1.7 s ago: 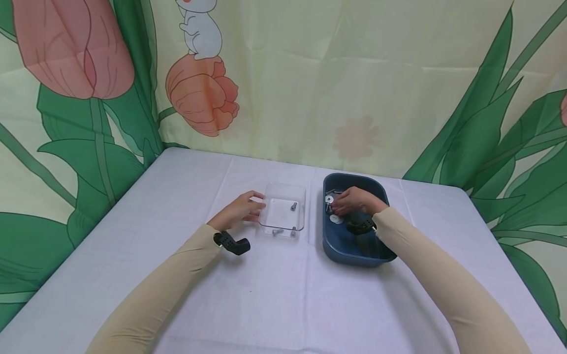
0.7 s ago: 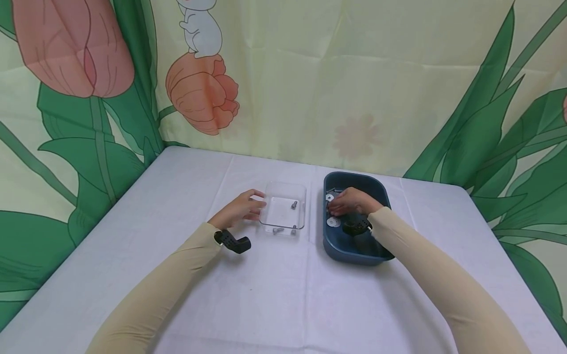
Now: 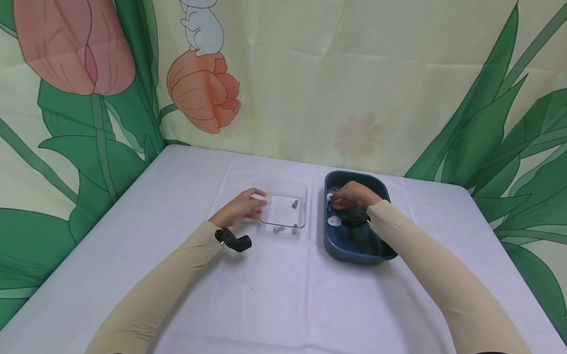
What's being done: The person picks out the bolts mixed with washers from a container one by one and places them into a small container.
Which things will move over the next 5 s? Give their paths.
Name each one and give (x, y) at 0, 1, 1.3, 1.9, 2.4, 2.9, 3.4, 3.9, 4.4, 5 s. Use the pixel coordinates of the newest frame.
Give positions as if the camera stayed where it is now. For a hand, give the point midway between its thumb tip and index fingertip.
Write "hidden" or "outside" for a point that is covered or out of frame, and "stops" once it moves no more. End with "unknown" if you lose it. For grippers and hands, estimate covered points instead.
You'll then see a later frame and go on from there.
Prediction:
small silver bolt: hidden (330, 200) (329, 199) (329, 194) (331, 185) (327, 176) (314, 172) (295, 176) (284, 185) (282, 192)
right hand: (335, 199) (331, 198) (332, 197) (331, 190) (332, 180) (330, 172) (318, 167) (298, 171) (287, 182) (284, 190)

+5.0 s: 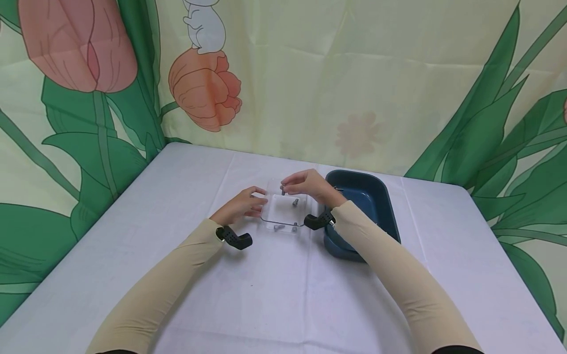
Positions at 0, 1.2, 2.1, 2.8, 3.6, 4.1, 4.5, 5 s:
small silver bolt: (283, 191) (274, 201) stops
right hand: (285, 188) (288, 187) (303, 186) (339, 197) (345, 208) (339, 210) (335, 209) (334, 207)

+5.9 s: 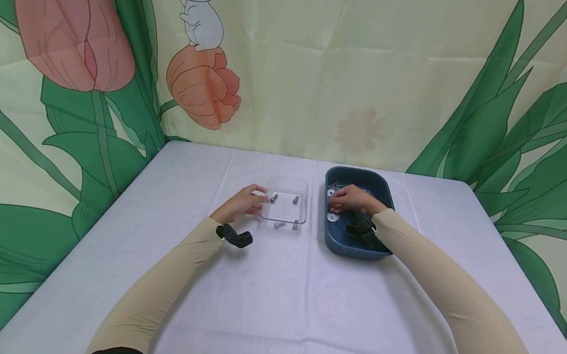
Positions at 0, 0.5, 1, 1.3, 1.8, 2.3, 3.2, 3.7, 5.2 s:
small silver bolt: (330, 204) (329, 199) (329, 193) (330, 185) (330, 181) (325, 180) (303, 183) (297, 188) (287, 218)
right hand: (332, 203) (331, 197) (332, 190) (334, 185) (335, 179) (330, 176) (307, 179) (300, 186) (299, 189)

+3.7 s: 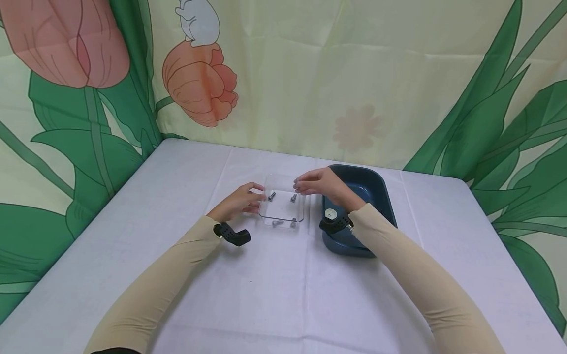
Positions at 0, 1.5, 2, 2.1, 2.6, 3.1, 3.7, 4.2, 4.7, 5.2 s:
small silver bolt: (295, 186) (285, 216) stops
right hand: (299, 184) (297, 188) (321, 180) (327, 179) (343, 177) (346, 177) (345, 179) (347, 179) (333, 180) (327, 181)

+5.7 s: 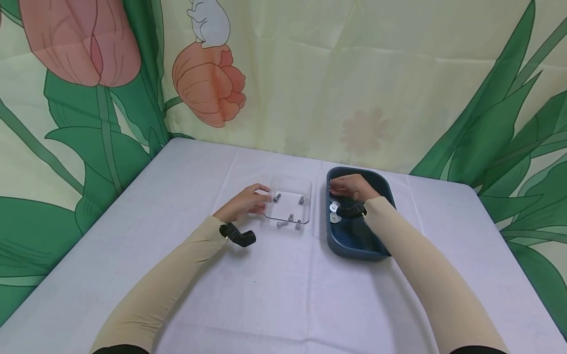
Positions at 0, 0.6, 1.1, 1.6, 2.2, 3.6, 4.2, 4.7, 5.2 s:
small silver bolt: (331, 188) (334, 187) (333, 190) (320, 191) (306, 189) (275, 208) stops
right hand: (334, 183) (339, 185) (339, 187) (324, 190) (309, 188) (334, 182) (338, 191) (336, 192) (334, 194)

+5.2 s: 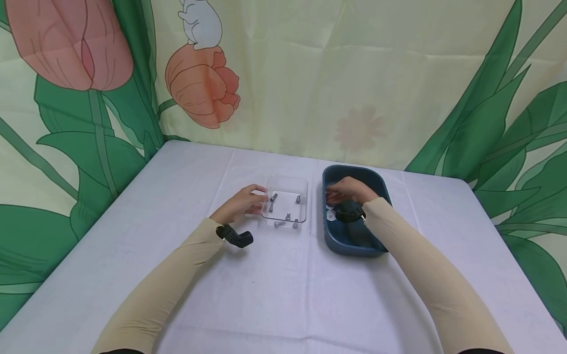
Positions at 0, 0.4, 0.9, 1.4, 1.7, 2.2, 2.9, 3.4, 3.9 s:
small silver bolt: (328, 195) (328, 195) (328, 195) (329, 191) (332, 183) (343, 177) (334, 172) (305, 171) (293, 171)
right hand: (330, 192) (330, 193) (328, 193) (331, 188) (336, 182) (347, 174) (337, 170) (307, 174) (297, 175)

